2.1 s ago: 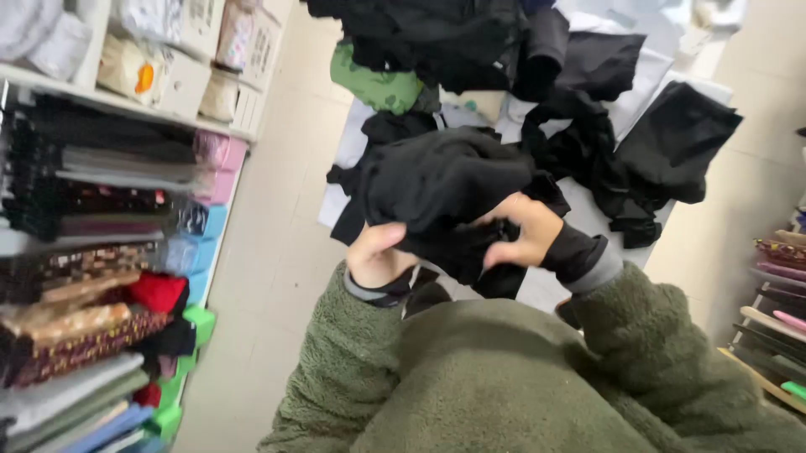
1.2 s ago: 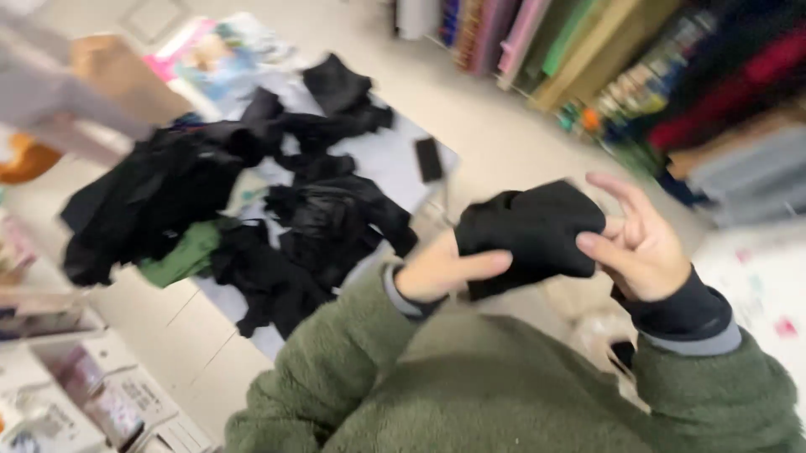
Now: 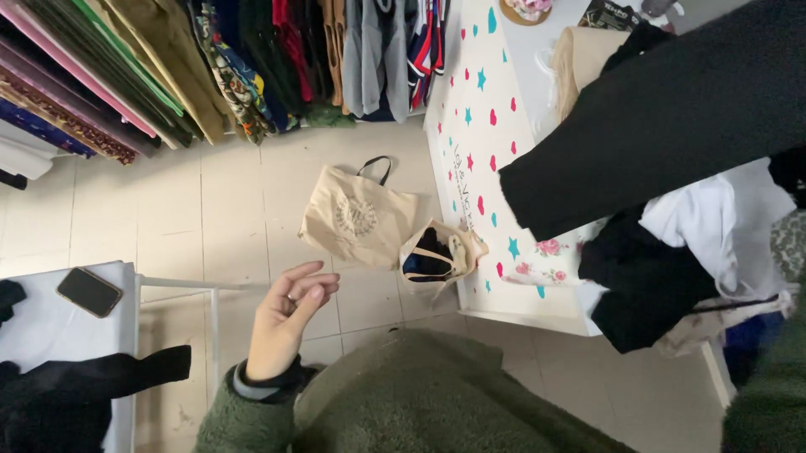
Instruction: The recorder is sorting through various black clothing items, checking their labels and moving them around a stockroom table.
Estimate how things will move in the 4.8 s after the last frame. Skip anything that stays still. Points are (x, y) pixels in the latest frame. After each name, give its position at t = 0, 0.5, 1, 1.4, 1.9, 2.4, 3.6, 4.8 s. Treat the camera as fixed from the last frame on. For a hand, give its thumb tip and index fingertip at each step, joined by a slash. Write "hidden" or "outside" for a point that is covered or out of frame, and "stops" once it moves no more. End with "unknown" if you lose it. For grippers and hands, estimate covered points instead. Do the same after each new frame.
black leggings: (611, 304) (649, 268) (649, 268) (649, 268) (649, 268) (649, 268) (649, 268) hidden
black leggings: (82, 384) (82, 384) (82, 384) (62, 313) (39, 289) (443, 296) (658, 180) hidden
left hand: (318, 290)/(320, 264) (353, 316)/(357, 294) (200, 371)/(196, 370) (155, 342)/(125, 364) (207, 359)/(208, 343) (389, 355)/(374, 305) (570, 322)/(588, 275) (383, 269)/(374, 236)

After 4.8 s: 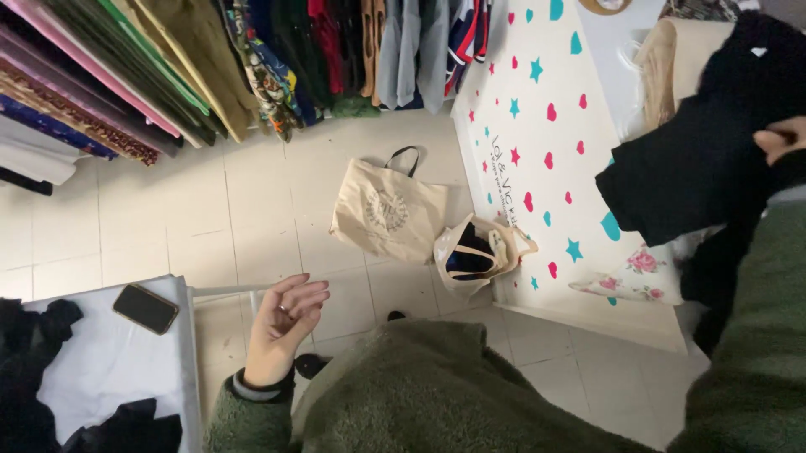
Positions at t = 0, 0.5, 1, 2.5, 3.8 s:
black leggings: (126, 430) (126, 430) (126, 430) (167, 346) (193, 336)
left hand: (314, 312)/(306, 277) (320, 376)/(320, 343) (218, 427)/(210, 424) (162, 353)/(145, 358) (179, 353)/(173, 347)

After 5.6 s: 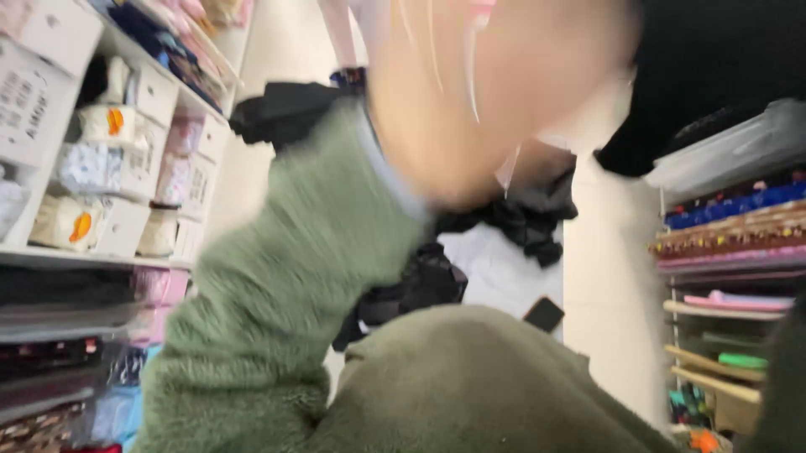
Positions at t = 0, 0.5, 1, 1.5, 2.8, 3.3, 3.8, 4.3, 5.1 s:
black leggings: (718, 76) (532, 244) (599, 150) (601, 97) (605, 96) (610, 148) (629, 262) (530, 270) (522, 300)
black leggings: (523, 224) (523, 224) (523, 224) (523, 224) (523, 224) (523, 224) (523, 224) (523, 224) (499, 221)
left hand: (547, 151)/(547, 140) (491, 201)/(494, 189) (513, 81)/(534, 39) (571, 2)/(552, 19) (610, 11)/(631, 1) (608, 139)/(596, 60) (527, 352)/(534, 335) (495, 364)/(489, 354) (474, 266)/(459, 237)
right hand: (580, 246)/(578, 234) (661, 231)/(664, 222) (740, 137)/(775, 96) (717, 43)/(734, 26) (685, 65)/(704, 56) unknown

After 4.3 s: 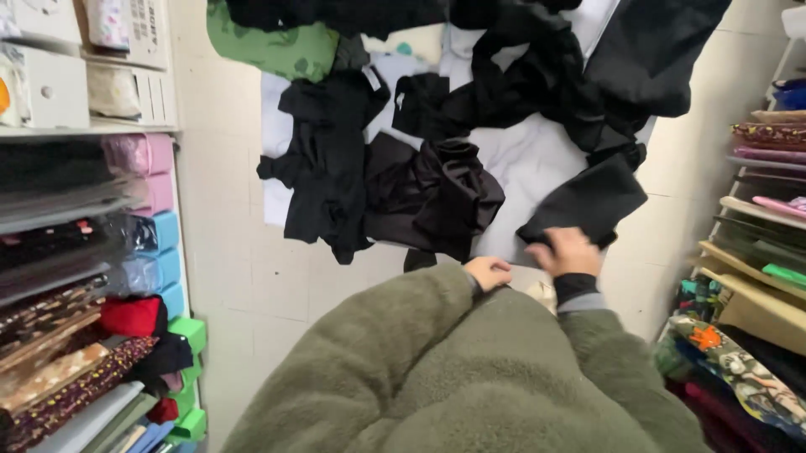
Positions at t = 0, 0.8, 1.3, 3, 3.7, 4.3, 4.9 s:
black leggings: (586, 204) (560, 247) stops
black leggings: (579, 107) (561, 128) (582, 188) outside (665, 188) outside outside
left hand: (507, 273)/(501, 260) (513, 207)/(498, 164) (546, 218)/(565, 174) unknown
right hand: (547, 238)/(558, 226) (589, 142)/(599, 127) (634, 203)/(646, 173) outside outside outside unknown

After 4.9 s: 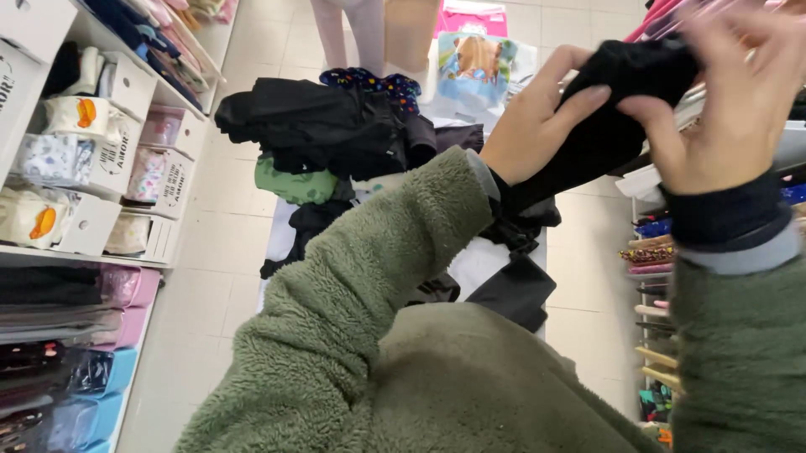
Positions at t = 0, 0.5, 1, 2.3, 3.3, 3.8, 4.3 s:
black leggings: (604, 120) (640, 179) (604, 298) (520, 293) stops
black leggings: (445, 222) (445, 222) (445, 222) (462, 254) (602, 119) (568, 124) (657, 56)
left hand: (601, 96)/(602, 67) (526, 233)/(542, 191) (513, 380)/(507, 363) (452, 279)/(459, 272) (595, 59)/(573, 43) unknown

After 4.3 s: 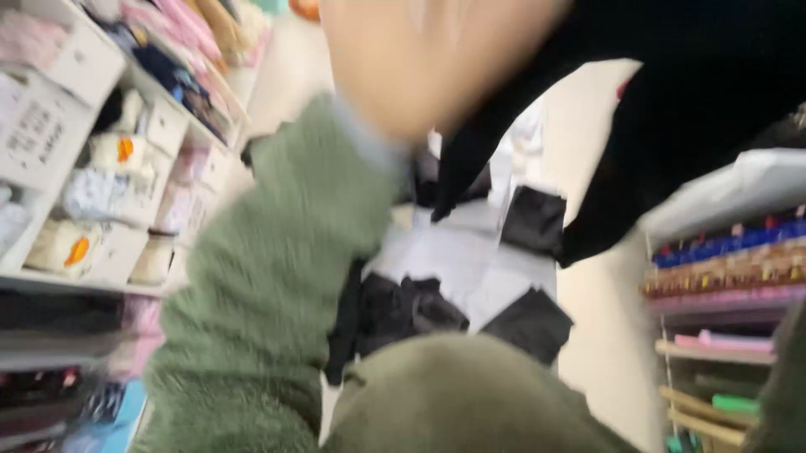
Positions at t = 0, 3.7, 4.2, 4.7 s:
black leggings: (655, 69) (574, 176) (650, 274) (543, 301)
left hand: (572, 98)/(602, 78) (561, 125)/(554, 89) (491, 294)/(498, 276) (390, 276)/(380, 273)
right hand: (661, 215)/(665, 210) (592, 125)/(589, 102) unknown

